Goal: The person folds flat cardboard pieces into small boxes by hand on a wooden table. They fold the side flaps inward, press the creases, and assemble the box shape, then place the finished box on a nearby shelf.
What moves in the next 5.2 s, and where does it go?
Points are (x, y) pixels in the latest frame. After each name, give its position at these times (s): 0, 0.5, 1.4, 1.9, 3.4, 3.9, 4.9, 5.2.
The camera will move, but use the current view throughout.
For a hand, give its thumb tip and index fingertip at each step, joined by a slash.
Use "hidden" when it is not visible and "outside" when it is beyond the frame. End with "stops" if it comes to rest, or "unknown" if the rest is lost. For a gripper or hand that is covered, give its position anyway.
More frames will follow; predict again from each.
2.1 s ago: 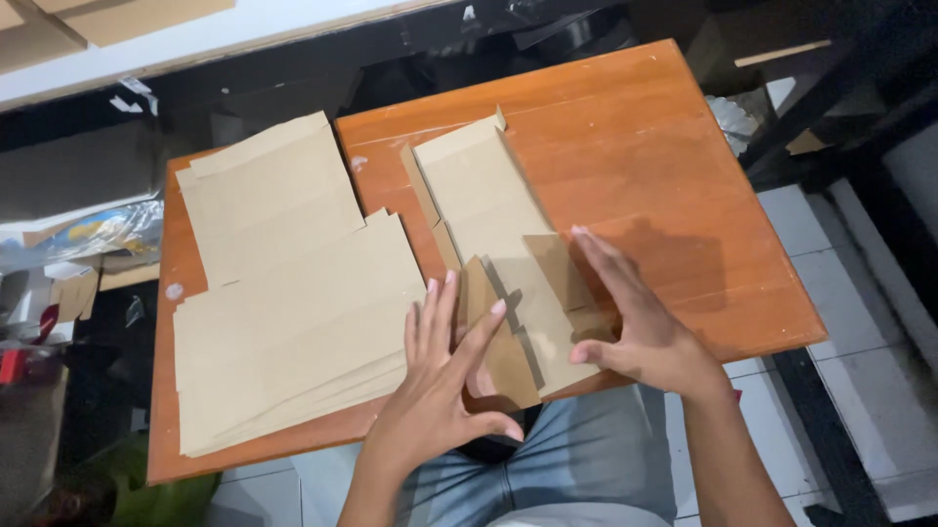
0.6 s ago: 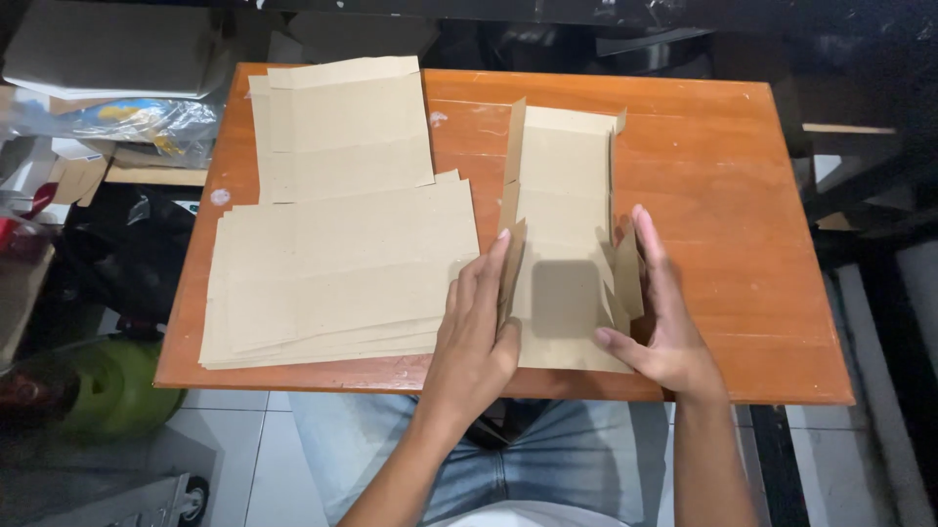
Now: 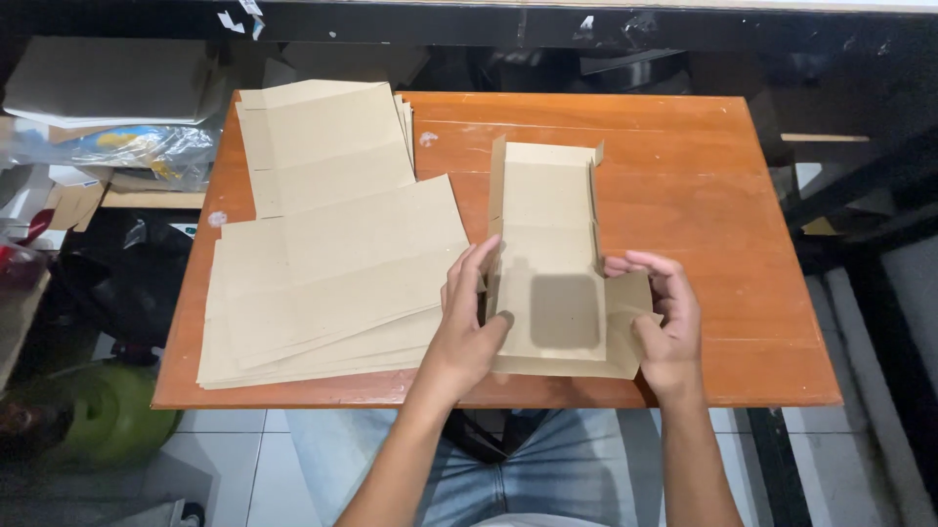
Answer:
brown cardboard box: (554, 266) (583, 298) (607, 315) (608, 285) (591, 286) (591, 284) (572, 273) (581, 276)
left hand: (504, 324)/(498, 237) (516, 333)/(493, 263) (556, 295)/(523, 270) (550, 277)/(536, 256) (520, 283)/(521, 247) (525, 276)/(520, 253) (499, 287)/(515, 240) (512, 299)/(515, 242)
right hand: (637, 331)/(626, 257) (673, 366)/(692, 302) (643, 290)/(638, 258) (640, 250)/(632, 230) (691, 280)/(700, 296) (698, 275)/(693, 296) (495, 298)/(548, 272) (499, 337)/(544, 269)

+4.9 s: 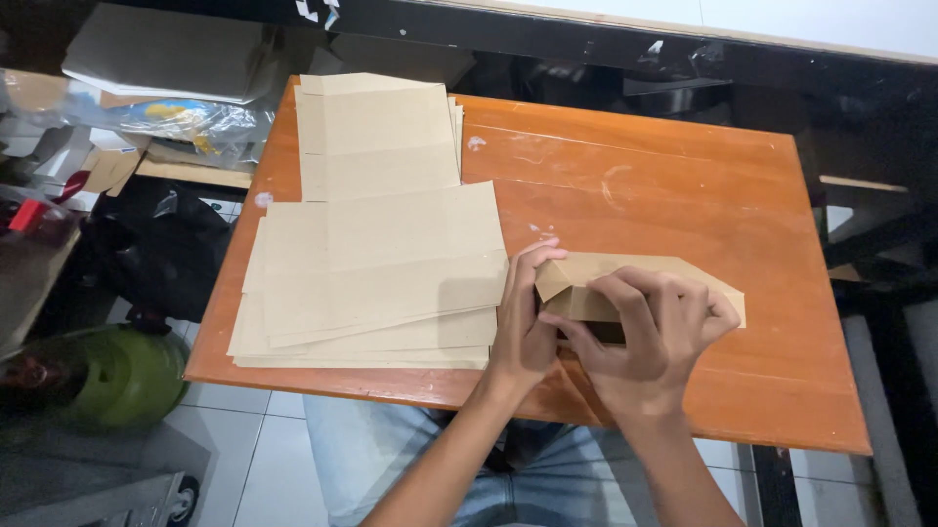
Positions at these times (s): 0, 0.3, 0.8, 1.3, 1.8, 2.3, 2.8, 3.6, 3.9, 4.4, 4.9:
brown cardboard box: (623, 293) (631, 297) (630, 299) (619, 302) (622, 320) (631, 317) (626, 303) (620, 298) (621, 295) stops
left hand: (551, 299)/(563, 254) (564, 313)/(563, 255) (555, 282)/(560, 251) (547, 280)/(559, 245) (554, 311)/(568, 263) (555, 315)/(572, 252) (570, 358)/(559, 289) (539, 326)/(562, 287) (536, 319)/(552, 285) (537, 317)/(546, 301) (557, 327)/(553, 322)
right hand: (541, 310)/(597, 289) (539, 348)/(594, 286) (711, 334)/(724, 296) (682, 336)/(707, 323) (676, 386)/(704, 360) (687, 370)/(708, 361) (687, 361)/(702, 350) (679, 359)/(691, 346) (681, 360)/(691, 345) (681, 355)/(684, 340) (682, 349)/(688, 334)

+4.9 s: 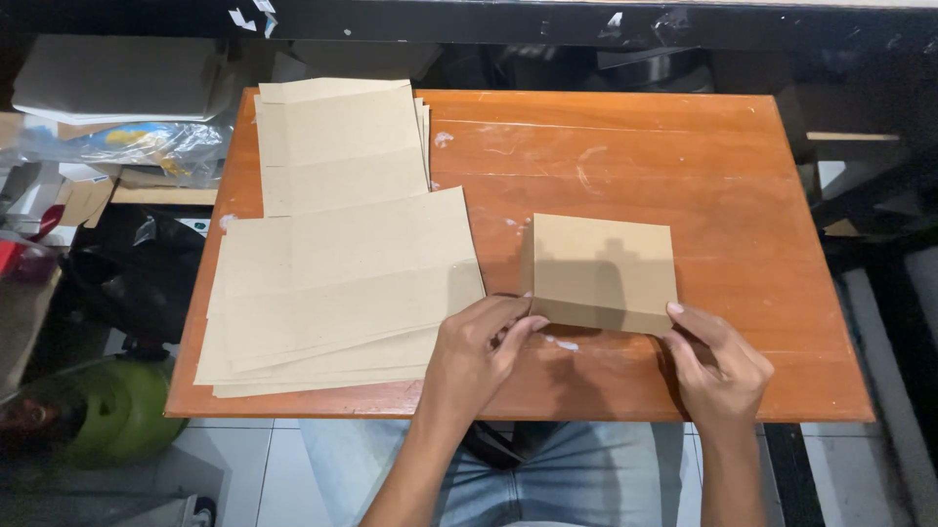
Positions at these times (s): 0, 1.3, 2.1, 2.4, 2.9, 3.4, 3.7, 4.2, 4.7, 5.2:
brown cardboard box: (602, 272) (592, 265) (588, 256) (592, 247) (597, 224) (593, 218) (591, 219) (572, 215) outside outside
left hand: (537, 318)/(533, 314) (523, 317)/(537, 273) (531, 308)/(524, 270) (531, 299)/(528, 260) (560, 298)/(575, 158) (549, 297)/(553, 147) (545, 301)/(550, 146) (517, 246)/(530, 143) (504, 195)/(502, 139) (502, 200)/(511, 174)
right hand: (672, 326)/(676, 310) (654, 314)/(660, 301) (640, 322)/(659, 295) (653, 302)/(673, 243) (647, 287)/(649, 159) (649, 294)/(663, 146) (645, 300)/(661, 147) (643, 263)/(617, 173) outside outside

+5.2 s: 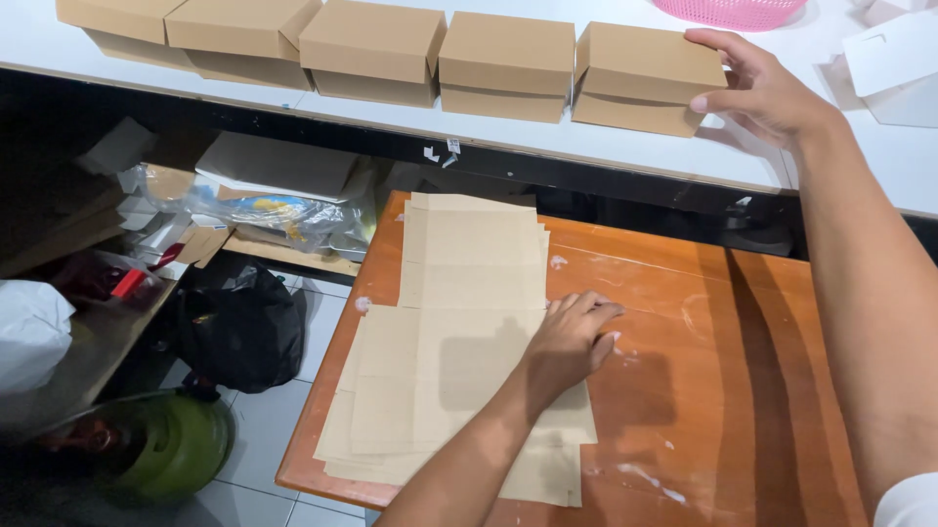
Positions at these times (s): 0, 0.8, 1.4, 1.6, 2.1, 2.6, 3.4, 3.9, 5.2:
brown cardboard box: (646, 78) (632, 91) (632, 91) (632, 91) (632, 91) (632, 91) hidden hidden hidden
flat die-cut cardboard sheet: (469, 325) (469, 325) (470, 334) (472, 337) (477, 344) (704, 428) (719, 414) stops
left hand: (610, 337)/(620, 314) (601, 324)/(609, 314) (523, 477)/(518, 383) (475, 487)/(480, 407) (441, 462)/(453, 427) (603, 521)/(621, 515) (665, 511)/(702, 467) (627, 517)/(688, 456) (619, 497)/(670, 454)
right hand: (698, 106)/(685, 36) (814, 123)/(834, 76) (566, 453)/(557, 405) (579, 454)/(568, 415) (610, 407)/(599, 414) outside outside/(710, 498) outside/(659, 501) (688, 523)/(728, 385)

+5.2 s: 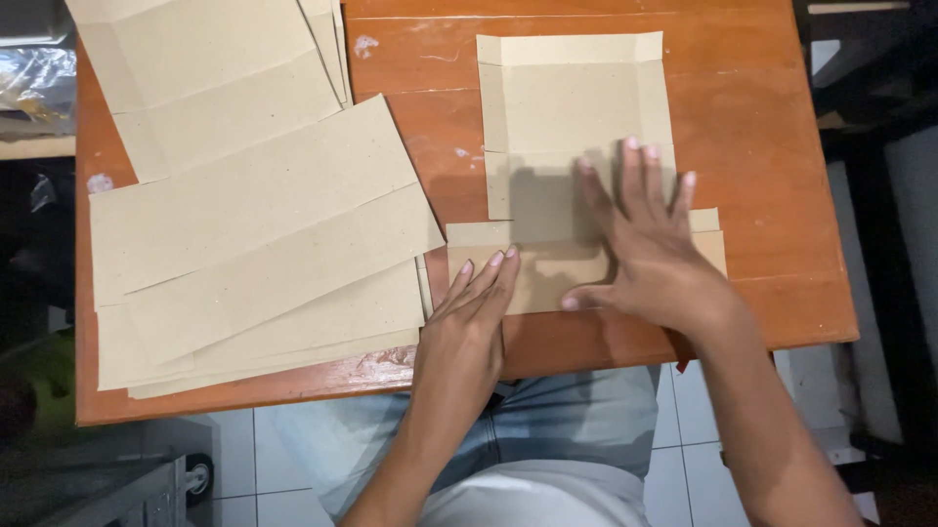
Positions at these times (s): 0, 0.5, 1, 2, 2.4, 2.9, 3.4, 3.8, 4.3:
flat die-cut cardboard sheet: (580, 187) (582, 187) (581, 186) (579, 182) (577, 183) (574, 181) (575, 187) (573, 208) (602, 276)
left hand: (472, 315)/(517, 255) (473, 317)/(514, 256) (508, 305)/(513, 256) (478, 312)/(513, 256) (471, 315)/(515, 258) (474, 314)/(513, 259) (470, 318)/(515, 266) (499, 342)/(536, 313) (504, 277)/(543, 273)
right hand: (556, 313)/(582, 153) (607, 303)/(623, 177) (496, 310)/(490, 190) (519, 305)/(496, 188) (652, 301)/(645, 182) (513, 299)/(486, 166) (666, 295)/(696, 166) (621, 343)/(611, 243) (663, 419)/(655, 421)

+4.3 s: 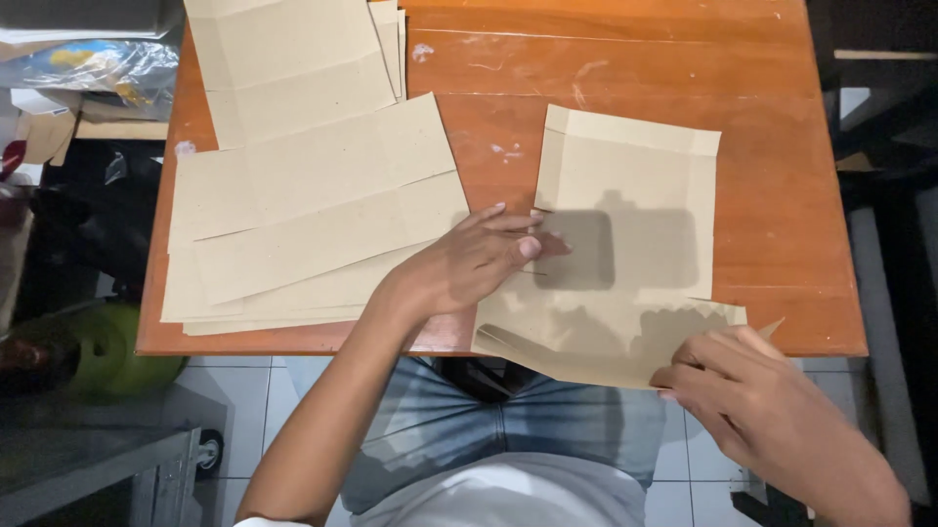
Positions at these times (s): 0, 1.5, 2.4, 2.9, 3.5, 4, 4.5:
flat die-cut cardboard sheet: (623, 256) (613, 219) (613, 216) (609, 220) stops
left hand: (535, 246)/(568, 255) (522, 250)/(540, 222) (511, 254)/(541, 222) (508, 250)/(541, 220) (506, 248)/(539, 221) (501, 250)/(540, 221) (513, 250)/(539, 222)
right hand: (671, 390)/(663, 396) (507, 286)/(515, 165) (520, 287)/(539, 164) (637, 317)/(658, 190) (581, 311)/(605, 183) (504, 290)/(539, 161) (646, 297)/(706, 161)

